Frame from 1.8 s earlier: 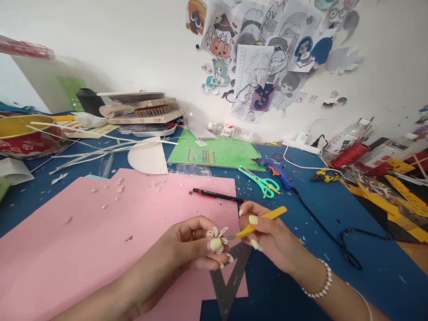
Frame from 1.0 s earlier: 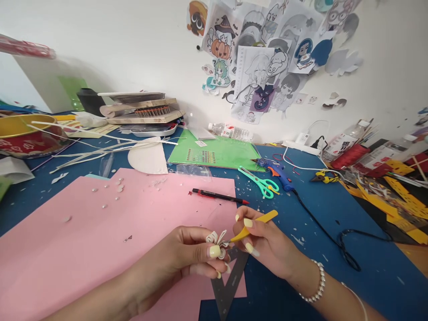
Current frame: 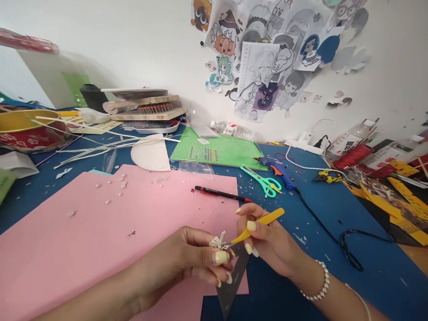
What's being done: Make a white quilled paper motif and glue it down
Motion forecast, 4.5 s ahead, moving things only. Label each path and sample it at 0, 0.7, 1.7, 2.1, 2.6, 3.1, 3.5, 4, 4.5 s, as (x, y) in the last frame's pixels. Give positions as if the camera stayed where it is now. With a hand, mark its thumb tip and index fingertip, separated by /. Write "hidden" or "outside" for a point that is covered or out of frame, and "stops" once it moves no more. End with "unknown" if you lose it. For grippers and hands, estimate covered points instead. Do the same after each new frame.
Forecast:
white quilled paper motif: (221, 245) (224, 255) (220, 245) (221, 248) (221, 251) (220, 249) (218, 249) (217, 243) (226, 255)
yellow tweezers: (257, 226) (267, 224) (266, 234) (262, 234) (261, 234) (263, 234) (268, 240) (273, 245) (309, 219)
left hand: (232, 254)/(234, 263) (233, 261)/(230, 271) (231, 251)/(231, 261) (230, 254)/(228, 265) (232, 258)/(228, 273) (231, 257)/(227, 269) (229, 258)/(226, 271) (228, 254)/(225, 265) (239, 265)/(233, 279)
right hand: (247, 226)/(239, 215) (259, 218)/(255, 219) (258, 248)/(257, 238) (259, 244)/(257, 237) (258, 245)/(255, 238) (256, 246)/(257, 241) (255, 253)/(257, 247) (254, 259)/(255, 248) (278, 212)/(265, 217)

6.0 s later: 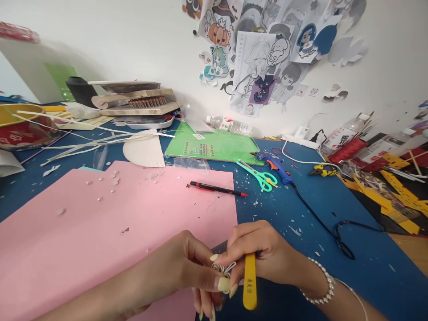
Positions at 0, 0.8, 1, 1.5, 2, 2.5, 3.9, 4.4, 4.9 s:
white quilled paper motif: (223, 269) (222, 251) (221, 251) (222, 238) (221, 241) (224, 243) (222, 288) (228, 261) (226, 255)
yellow tweezers: (250, 272) (255, 253) (253, 256) (260, 271) (262, 276) (267, 277) (264, 295) (248, 245) (243, 239)
left hand: (235, 288)/(233, 305) (231, 265)/(229, 275) (231, 265)/(228, 274) (225, 253)/(226, 217) (224, 253)/(225, 235) (224, 255)/(228, 231) (212, 311)/(230, 279) (215, 260)/(234, 250) (226, 274)/(230, 246)
right hand: (228, 278)/(215, 266) (238, 250)/(227, 248) (239, 247)/(229, 252) (240, 244)/(235, 243) (240, 250)/(237, 247) (240, 251)/(235, 246) outside/(239, 303) (235, 287)/(235, 278) (230, 274)/(234, 261)

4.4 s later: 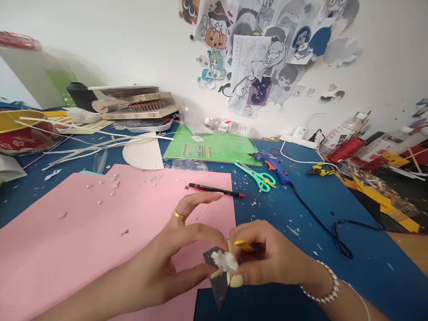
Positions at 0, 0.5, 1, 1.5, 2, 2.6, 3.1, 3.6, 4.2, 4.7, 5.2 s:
white quilled paper motif: (225, 261) (223, 256) (223, 237) (223, 231) (230, 229) (217, 240) (216, 235) (215, 235) (214, 234) stops
yellow tweezers: (244, 245) (240, 239) (248, 227) (244, 220) (245, 216) (231, 239) (228, 244) (221, 247) (222, 254) (226, 246) (232, 202)
left hand: (212, 261)/(230, 251) (222, 274)/(226, 247) (213, 243)/(224, 226) (211, 233)/(221, 218) (201, 209)/(202, 191) (215, 252)/(225, 229) (214, 241)/(219, 231) (210, 238)/(219, 225) (212, 236)/(220, 222) (201, 221)/(220, 214) (209, 234)/(207, 218)
right hand: (231, 287)/(232, 278) (227, 274)/(232, 261) (231, 259)/(238, 251) (229, 257)/(236, 244) (227, 249)/(238, 241) (228, 243)/(242, 248) (236, 240)/(230, 243) (232, 237)/(226, 243) (231, 240)/(222, 242) (232, 239)/(224, 241) (242, 209)/(232, 201)

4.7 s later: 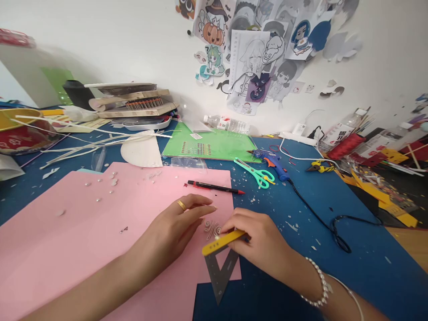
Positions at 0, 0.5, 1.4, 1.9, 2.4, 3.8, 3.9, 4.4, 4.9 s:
yellow tweezers: (225, 242) (231, 198) (234, 208) stops
blue hot glue gun: (272, 161) (272, 161) (269, 155) (264, 153) (276, 145) (248, 156) stops
left hand: (199, 217)/(218, 211) (208, 230)/(205, 215) (210, 227)/(218, 220) (199, 215)/(206, 210) (212, 181)/(213, 182) (210, 190)/(201, 200) stops
right hand: (230, 234)/(223, 237) (241, 205)/(230, 197) (277, 162)/(280, 166) (272, 157)/(275, 155) (278, 152)/(282, 148) (252, 160)/(256, 154) stops

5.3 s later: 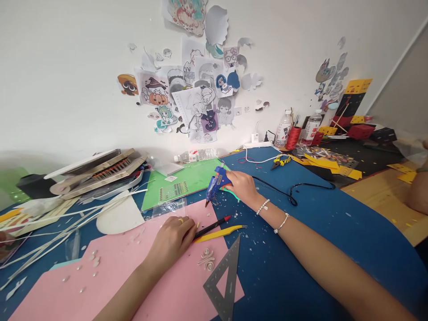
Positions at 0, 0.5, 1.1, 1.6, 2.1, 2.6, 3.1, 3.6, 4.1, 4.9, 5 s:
blue hot glue gun: (217, 182) (216, 183) (216, 183) (214, 184) (215, 182) (221, 175) (217, 181) (220, 176) (222, 176) (229, 184) (230, 186)
left hand: (196, 225)/(192, 238) (196, 225)/(192, 238) (196, 226)/(193, 238) (196, 225)/(193, 238) (196, 226)/(194, 238) (196, 225)/(193, 239) (196, 226)/(193, 238) (196, 226)/(193, 238) (195, 224)/(191, 238) (207, 263)/(204, 241) (212, 275)/(208, 246)
right hand: (224, 183)/(223, 175) (224, 182)/(224, 175) (224, 187)/(222, 174) (223, 182)/(219, 173) (225, 180)/(220, 168) (227, 178)/(228, 167) (224, 183)/(224, 171) (228, 178)/(227, 167) (229, 178)/(230, 168) (235, 188)/(240, 185) (236, 190)/(240, 187)

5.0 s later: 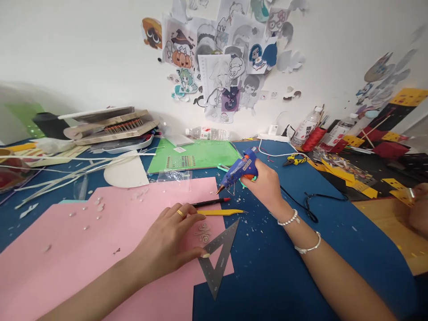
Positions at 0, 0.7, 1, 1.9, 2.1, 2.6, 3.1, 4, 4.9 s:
blue hot glue gun: (239, 169) (231, 189) (229, 194) (230, 201) (229, 201) (228, 201) (227, 203) (227, 202) (230, 200)
left hand: (206, 247)/(207, 220) (200, 240)/(206, 229) (201, 240)/(207, 232) stops
right hand: (245, 176)/(250, 173) (236, 191)/(238, 183) (231, 194)/(240, 193) (230, 196)/(236, 195) stops

